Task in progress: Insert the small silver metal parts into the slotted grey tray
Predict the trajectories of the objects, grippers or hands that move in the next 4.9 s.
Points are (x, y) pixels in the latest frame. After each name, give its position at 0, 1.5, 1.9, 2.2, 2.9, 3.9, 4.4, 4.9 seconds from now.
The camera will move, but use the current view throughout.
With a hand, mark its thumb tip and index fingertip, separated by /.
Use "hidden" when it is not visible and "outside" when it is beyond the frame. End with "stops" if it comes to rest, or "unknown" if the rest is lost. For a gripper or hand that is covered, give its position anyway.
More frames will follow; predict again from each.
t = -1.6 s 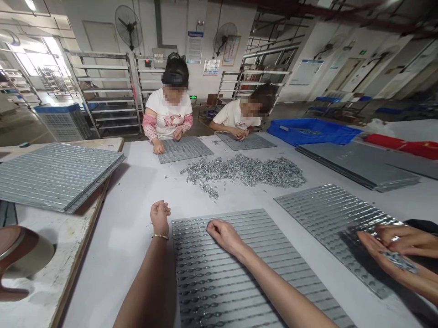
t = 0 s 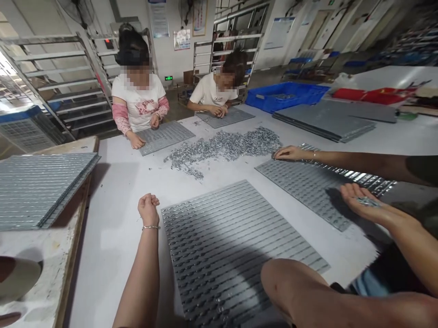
handful of small silver metal parts: (197, 174) (197, 174) (189, 174) (175, 167) (196, 169) (235, 260) outside (236, 307)
right hand: (342, 179)/(353, 200) (205, 182)/(209, 184) (187, 175)/(193, 172) (174, 169)/(179, 165) (192, 159)/(188, 161) (233, 277)/(223, 269) outside (256, 285)/(253, 288)

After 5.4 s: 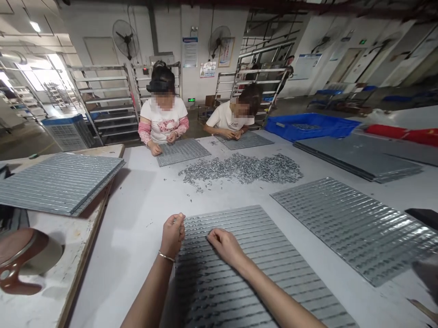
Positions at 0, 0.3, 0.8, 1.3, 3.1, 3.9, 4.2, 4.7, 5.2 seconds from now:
handful of small silver metal parts: (194, 256) (180, 231) (183, 233) (186, 234) (191, 228) (184, 234) hidden hidden hidden
left hand: (184, 214)/(182, 220) (183, 219)/(184, 219) (195, 223)/(194, 228) (192, 222)/(194, 223) (196, 220)/(195, 227) (190, 220)/(188, 222) (194, 224)/(192, 225) (202, 230)/(199, 234) (195, 226)/(194, 226)
right hand: (209, 235)/(213, 244) (206, 235)/(209, 243) (204, 228)/(208, 232) (207, 234)/(213, 244) (214, 230)/(214, 235) (210, 241)/(210, 240) (207, 239)/(210, 241) (205, 232)/(205, 237) (213, 250)/(212, 256)

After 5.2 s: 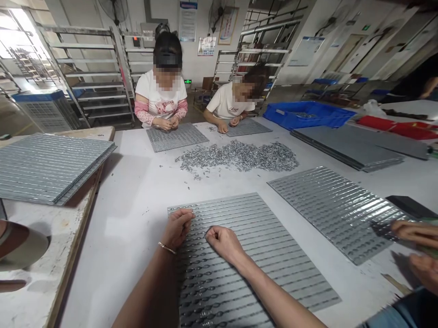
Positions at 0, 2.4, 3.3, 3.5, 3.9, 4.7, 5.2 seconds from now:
handful of small silver metal parts: hidden (201, 235) hidden hidden hidden (190, 267) (192, 274)
left hand: (194, 215)/(192, 215) (206, 217)/(209, 230) (206, 222)/(202, 219) (220, 247)/(214, 248) (211, 257)/(208, 254) (201, 263)/(197, 264) (197, 257)/(197, 256)
right hand: (211, 237)/(209, 243) (208, 229)/(211, 237) (220, 233)/(221, 239) (222, 251)/(219, 249) (224, 257)/(229, 266) (213, 251)/(216, 256) (219, 256)/(221, 265)

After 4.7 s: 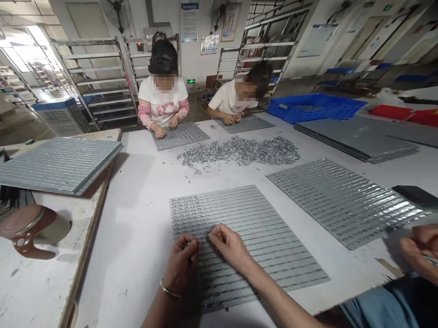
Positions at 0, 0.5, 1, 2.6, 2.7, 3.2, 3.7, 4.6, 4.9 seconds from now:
right hand: (209, 234)/(212, 238) (214, 239)/(216, 247) (213, 238)/(212, 245) (437, 223)/(410, 214) outside/(410, 215) unknown

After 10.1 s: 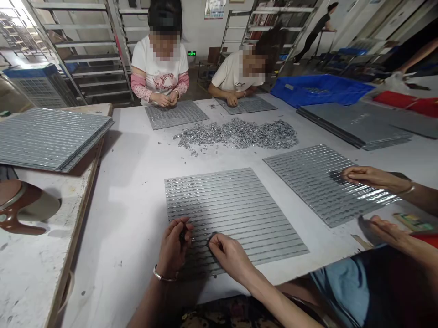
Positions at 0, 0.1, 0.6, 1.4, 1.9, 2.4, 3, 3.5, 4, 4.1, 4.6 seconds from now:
handful of small silver metal parts: (183, 233) (184, 233) (186, 234) (188, 234) hidden hidden hidden hidden (192, 241) (191, 241) hidden
left hand: (186, 220)/(187, 219) (185, 219)/(185, 222) (208, 238)/(208, 234) (195, 226)/(191, 223) (202, 232)/(201, 233) (200, 227)/(201, 232) (205, 232)/(204, 238) (209, 234)/(206, 240) (197, 225)/(197, 229) (197, 225)/(197, 229) (210, 235)/(219, 243)
right hand: (213, 241)/(215, 251) (212, 242)/(213, 250) (217, 238)/(218, 245) (215, 247)/(219, 256) (216, 239)/(218, 245) (218, 244)/(222, 256) (218, 247)/(220, 252) (218, 246)/(221, 257) (219, 259)/(217, 266) (220, 260)/(217, 266) (216, 255)/(209, 256)

